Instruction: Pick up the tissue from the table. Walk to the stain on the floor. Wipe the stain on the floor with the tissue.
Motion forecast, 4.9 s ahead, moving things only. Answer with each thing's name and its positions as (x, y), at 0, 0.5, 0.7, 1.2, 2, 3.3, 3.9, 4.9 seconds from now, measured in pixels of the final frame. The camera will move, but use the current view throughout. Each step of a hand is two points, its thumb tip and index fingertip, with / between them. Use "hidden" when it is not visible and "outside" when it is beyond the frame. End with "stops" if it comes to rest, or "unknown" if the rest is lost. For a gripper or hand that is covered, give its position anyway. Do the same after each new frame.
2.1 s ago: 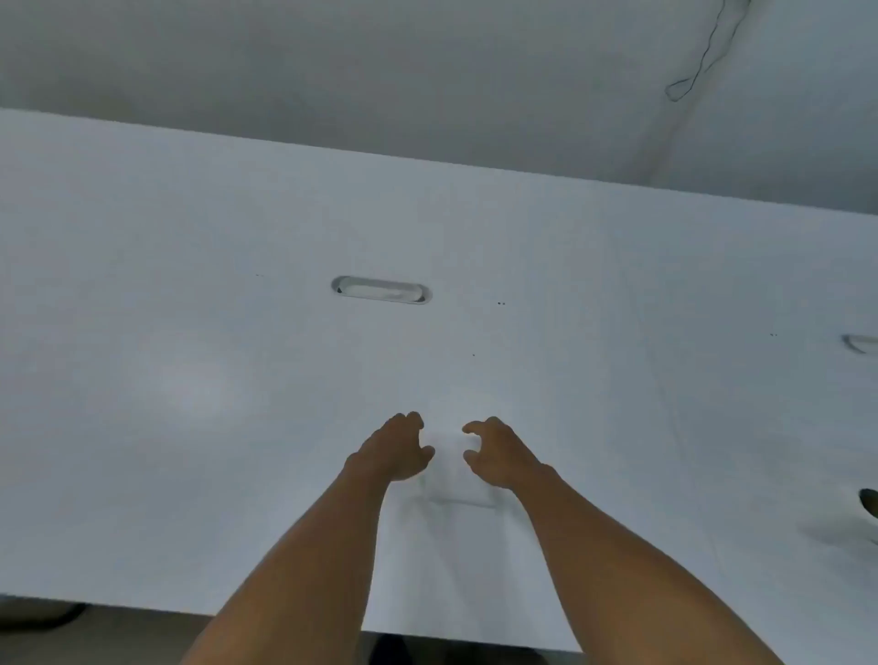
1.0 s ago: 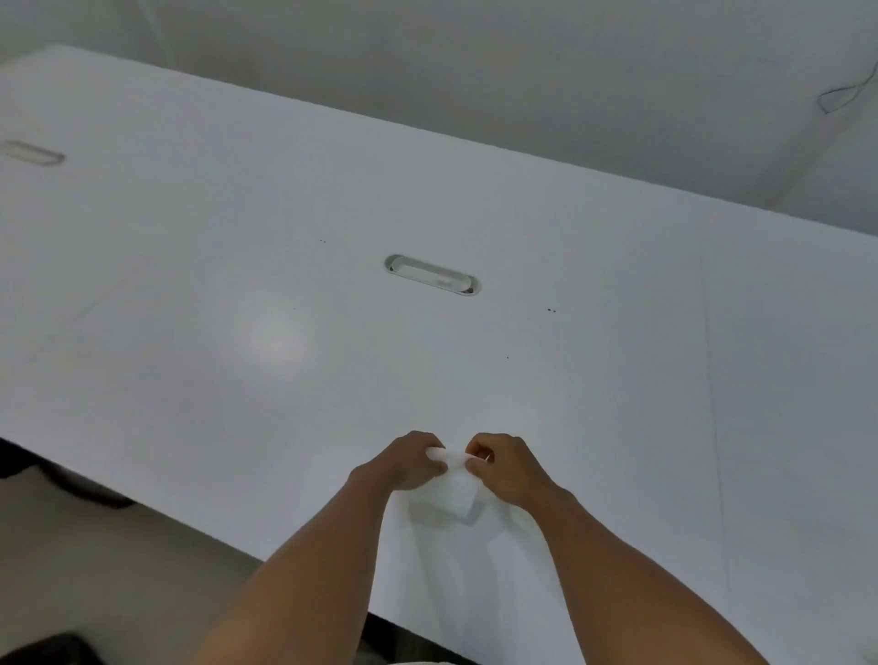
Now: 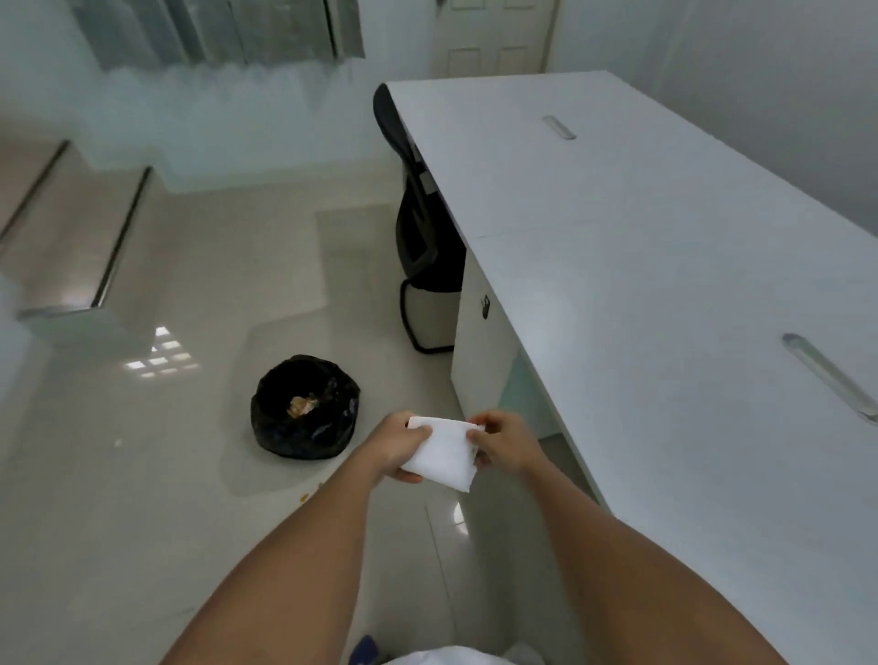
white paper tissue: (443, 452) (317, 468) (291, 463) (293, 474) (335, 498) (335, 497) (335, 499) (319, 484)
left hand: (426, 427)/(430, 430) (296, 451)/(299, 446) (260, 448)/(265, 450) (266, 468)/(267, 470) (319, 496)/(318, 496) (303, 508)/(301, 498) (313, 544)/(282, 518) (313, 543)/(282, 518)
right hand: (474, 436)/(472, 433) (332, 448)/(331, 449) (313, 440)/(314, 442) (309, 453)/(308, 454) (345, 487)/(346, 488) (329, 515)/(330, 492) (323, 516)/(328, 492) (310, 500)/(312, 477)

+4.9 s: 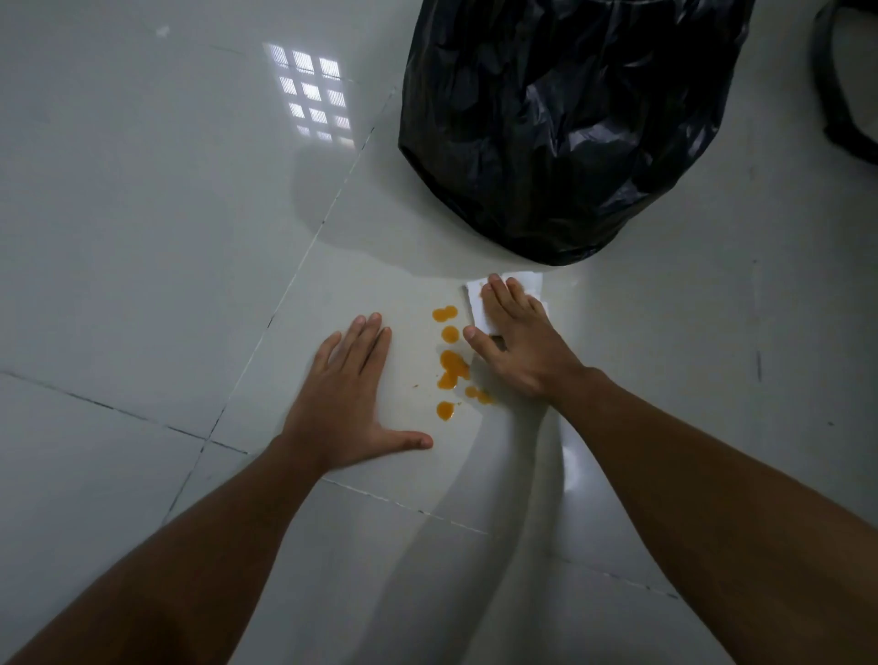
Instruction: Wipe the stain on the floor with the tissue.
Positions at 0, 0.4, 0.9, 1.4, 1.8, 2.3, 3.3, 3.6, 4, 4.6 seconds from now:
white paper tissue: (503, 303) (498, 315) (528, 390) (533, 398) (517, 336) (479, 295) (439, 369) (465, 408) (546, 406) (497, 307)
left hand: (430, 437)/(383, 329) (431, 438)/(381, 332) (425, 444)/(379, 333) (423, 441)/(367, 342) (423, 440)/(366, 341) (423, 438)/(367, 343) (414, 465)/(364, 347) stops
right hand: (468, 327)/(488, 280) (471, 351)/(483, 299) (494, 436)/(511, 372) (491, 454)/(521, 377) (477, 373)/(500, 316) (447, 331)/(458, 281) (422, 420)/(410, 366) (450, 466)/(435, 403) (536, 455)/(524, 397) (460, 348)/(474, 296)

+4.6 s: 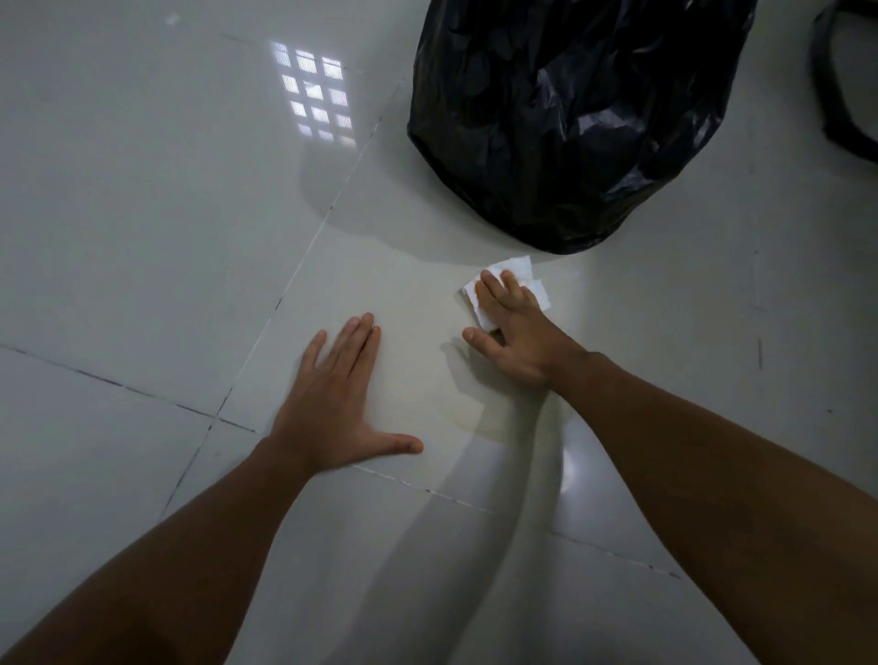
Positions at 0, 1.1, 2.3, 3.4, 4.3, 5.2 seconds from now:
white paper tissue: (503, 291) (450, 349) (560, 316) (531, 427) (557, 381) (556, 461)
left hand: (421, 441)/(372, 332) (421, 440)/(372, 326) (423, 438)/(373, 329) (422, 439)/(373, 327) (424, 436)/(373, 329) (417, 465)/(380, 334)
right hand: (466, 330)/(480, 281) (441, 386)/(425, 346) (542, 340)/(545, 302) (533, 484)/(514, 425) (574, 405)/(568, 366) (564, 521)/(557, 448)

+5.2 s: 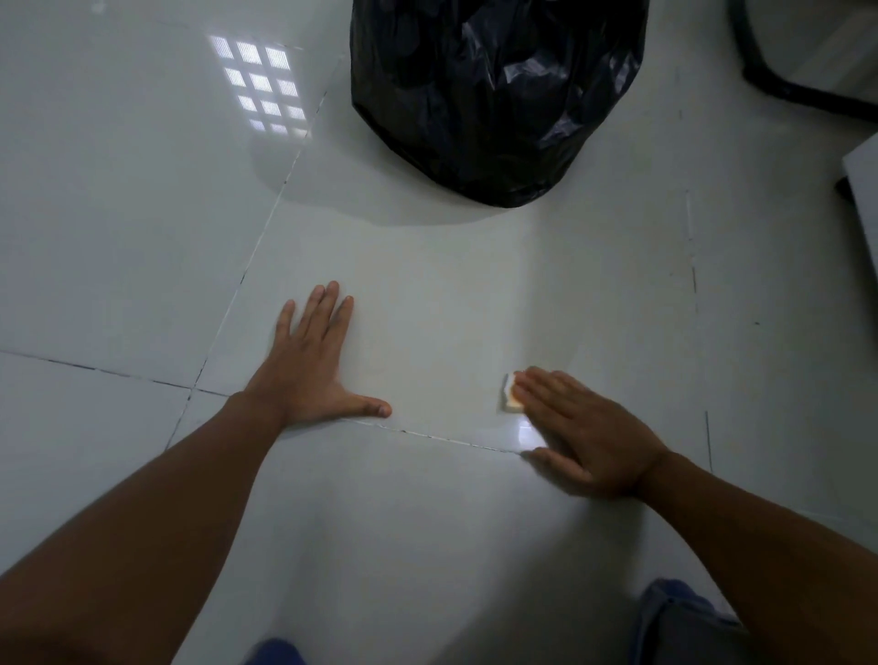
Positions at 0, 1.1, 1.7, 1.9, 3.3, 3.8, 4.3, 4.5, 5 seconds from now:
white paper tissue: (519, 392) (464, 239) (371, 288) (380, 333) (390, 237) (396, 366) (487, 384) (549, 364) (463, 246)
left hand: (390, 407)/(344, 295) (388, 383)/(339, 292) (324, 333)/(307, 290) (325, 334)/(307, 291) (309, 333)/(304, 288) (314, 336)/(309, 295) stops
right hand: (530, 443)/(519, 381) (449, 264)/(473, 230) (373, 318)/(375, 275) (381, 372)/(384, 322) (397, 269)/(395, 229) (380, 420)/(402, 358) (456, 442)/(488, 382) (513, 404)/(555, 357) (433, 280)/(473, 237)

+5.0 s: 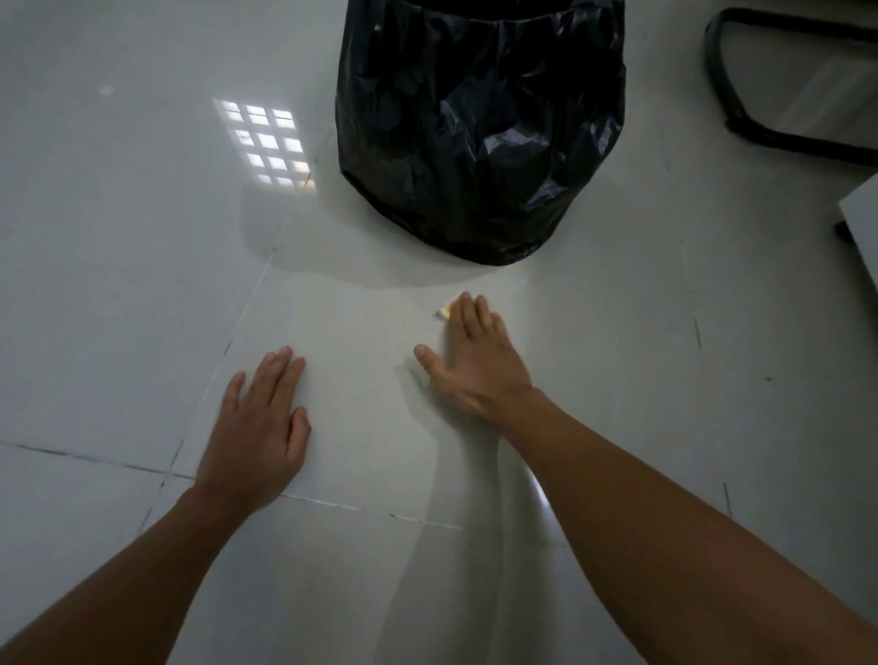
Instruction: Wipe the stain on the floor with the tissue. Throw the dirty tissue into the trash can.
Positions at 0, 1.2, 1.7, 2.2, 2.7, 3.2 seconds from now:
white paper tissue: (453, 310) (443, 346) (440, 358) (450, 289) (502, 42) outside
left hand: (298, 413)/(296, 365) (298, 413)/(295, 365) (297, 413)/(295, 367) (324, 368)/(323, 328) outside (443, 10)/outside
right hand: (422, 347)/(463, 299) (469, 349)/(445, 309) (442, 360)/(429, 349) (460, 291)/(448, 287) (510, 55)/(499, 39) outside

